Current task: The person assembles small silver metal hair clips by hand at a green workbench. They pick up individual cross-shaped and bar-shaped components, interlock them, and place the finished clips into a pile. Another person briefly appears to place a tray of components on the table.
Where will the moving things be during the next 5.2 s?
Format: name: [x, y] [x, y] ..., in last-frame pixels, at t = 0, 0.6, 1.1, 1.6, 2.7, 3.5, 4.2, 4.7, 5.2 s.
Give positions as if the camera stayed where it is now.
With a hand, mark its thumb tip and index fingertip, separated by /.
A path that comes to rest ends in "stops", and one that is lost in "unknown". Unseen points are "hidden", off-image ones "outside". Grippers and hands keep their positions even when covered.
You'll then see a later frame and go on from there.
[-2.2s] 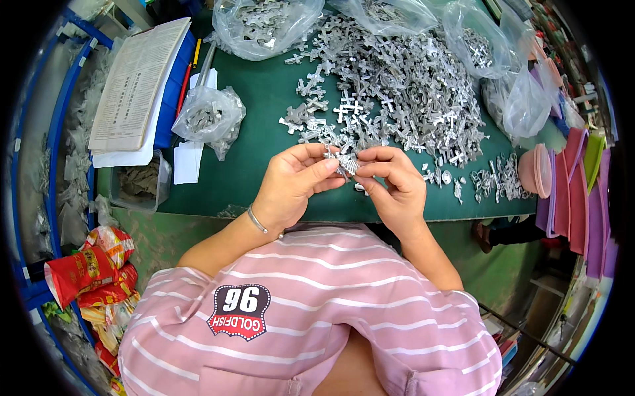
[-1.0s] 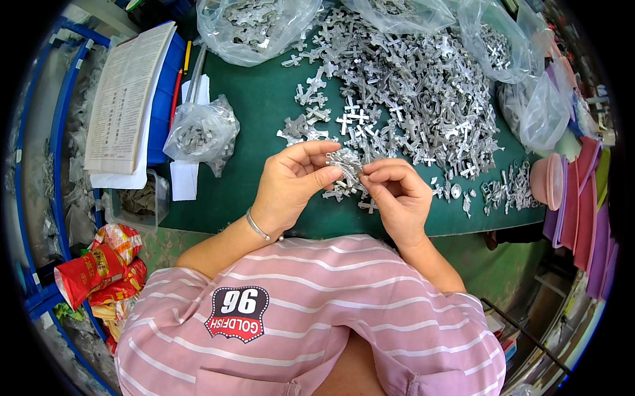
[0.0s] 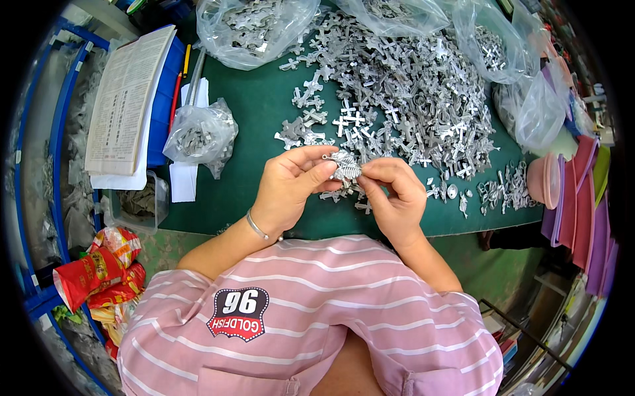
small silver metal piece: hidden hidden hidden [396, 91] [337, 156] hidden hidden hidden hidden
silver metal cross: hidden hidden hidden hidden hidden hidden hidden [323, 77] [298, 173]
left hand: [330, 162]/[337, 150] [333, 168]/[342, 163] [319, 156]/[325, 149] [308, 157]/[310, 151] [326, 165]/[323, 147] [322, 182]/[320, 150] [315, 170]/[318, 154] [260, 187]/[262, 180] [264, 141]/[316, 141]
right hand: [362, 178]/[366, 167] [370, 174]/[370, 166] [429, 39]/[424, 33] [400, 97]/[402, 93] [349, 151]/[346, 135] [358, 136]/[353, 120] [348, 66]/[341, 61] [335, 78]/[333, 83] [332, 152]/[329, 140]

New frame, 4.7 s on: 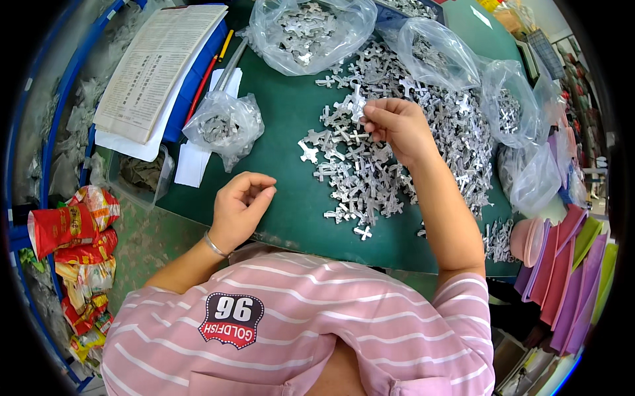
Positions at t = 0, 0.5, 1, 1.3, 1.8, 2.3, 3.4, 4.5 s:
silver metal cross: [356, 103] [310, 187] [353, 160] [346, 91] hidden hidden hidden hidden
silver metal cross: hidden hidden hidden hidden [319, 140] [331, 124] hidden hidden
left hand: [269, 191]/[272, 184] [287, 148]/[334, 161] [236, 183]/[246, 175] [237, 191]/[241, 187] [239, 192]/[242, 187] stops
right hand: [367, 108]/[363, 111] [350, 176]/[351, 164] [361, 153]/[350, 150] [353, 83]/[343, 84] [314, 141]/[313, 129] [339, 116]/[333, 114] [362, 121]/[356, 115] [337, 154]/[327, 144]

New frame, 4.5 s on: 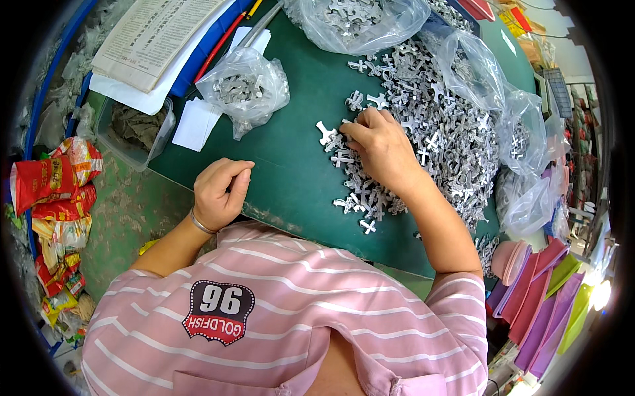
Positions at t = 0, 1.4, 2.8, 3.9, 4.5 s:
small silver metal cross: hidden [371, 139] [351, 190] hidden hidden
left hand: [246, 169]/[250, 164] [250, 161]/[254, 154] [346, 172]/[356, 171] [312, 156]/[319, 146] [276, 162]/[282, 149]
right hand: [356, 142]/[348, 130] [383, 136]/[376, 132] [365, 188]/[359, 183] [355, 156]/[362, 147] [403, 154]/[409, 146]

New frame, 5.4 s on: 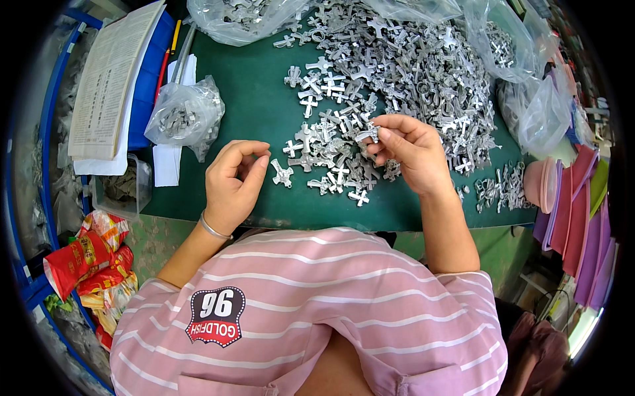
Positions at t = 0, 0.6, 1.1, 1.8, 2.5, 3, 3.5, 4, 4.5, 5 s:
embossed silver metal cross: [367, 134] [341, 151] [184, 130] hidden hidden hidden hidden hidden hidden hidden
small silver metal piece: hidden hidden hidden hidden hidden hidden [310, 128] [333, 136] hidden hidden
left hand: [262, 160]/[263, 147] [329, 168]/[329, 155] [191, 131]/[184, 124] [174, 110]/[170, 100] [333, 194]/[346, 159] [302, 145]/[307, 132] [278, 168]/[278, 156] [307, 219]/[299, 189] outside unknown
right hand: [380, 131]/[369, 120] [356, 147]/[345, 139] [363, 163]/[353, 152] [433, 169]/[432, 160] [370, 178]/[378, 157] [372, 156]/[373, 148] [320, 137]/[318, 128] [336, 144]/[334, 136] outside [368, 157]/[366, 147]

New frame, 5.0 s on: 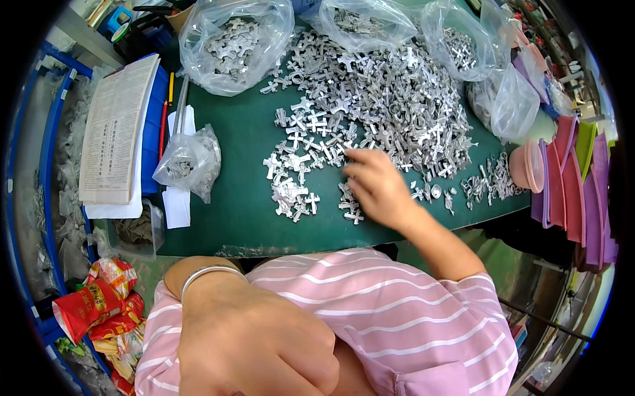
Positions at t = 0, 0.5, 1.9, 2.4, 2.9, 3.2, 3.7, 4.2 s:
bunch of silver metal crosses: hidden hidden [300, 169] [264, 208] [258, 210] [276, 225] [266, 229] [287, 237]
left hand: outside outside [261, 173]/[295, 171] [213, 176]/[271, 168] [256, 211]/[264, 189] [265, 209]/[284, 201] [256, 223]/[266, 207] [274, 224]/[292, 213]
right hand: [355, 179]/[352, 170] [349, 136]/[348, 130] [313, 173]/[312, 169] [313, 194]/[311, 186] [322, 183]/[320, 177] [313, 203]/[311, 198] [302, 186]/[297, 176] [294, 198]/[284, 193]

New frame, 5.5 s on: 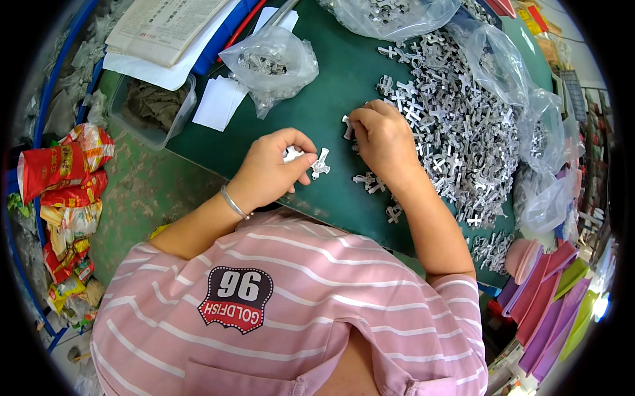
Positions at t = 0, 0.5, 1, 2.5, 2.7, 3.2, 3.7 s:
bunch of silver metal crosses: [294, 155] [321, 177] [293, 133] [312, 176] [306, 172] [287, 160] [309, 176]
silver metal cross: [349, 126] [375, 141] hidden hidden hidden hidden hidden
silver metal cross: hidden hidden hidden hidden hidden [329, 162] [349, 163]
left hand: [314, 158]/[313, 157] [332, 151]/[344, 153] [288, 124]/[301, 105] [332, 151]/[333, 155] [323, 138]/[320, 151] [294, 135]/[300, 135] [331, 153]/[333, 153]
right hand: [363, 124]/[355, 117] [377, 147]/[370, 134] [331, 178]/[325, 162] [353, 161]/[350, 150] [365, 156]/[364, 147] [340, 170]/[337, 154] [360, 154]/[351, 154]

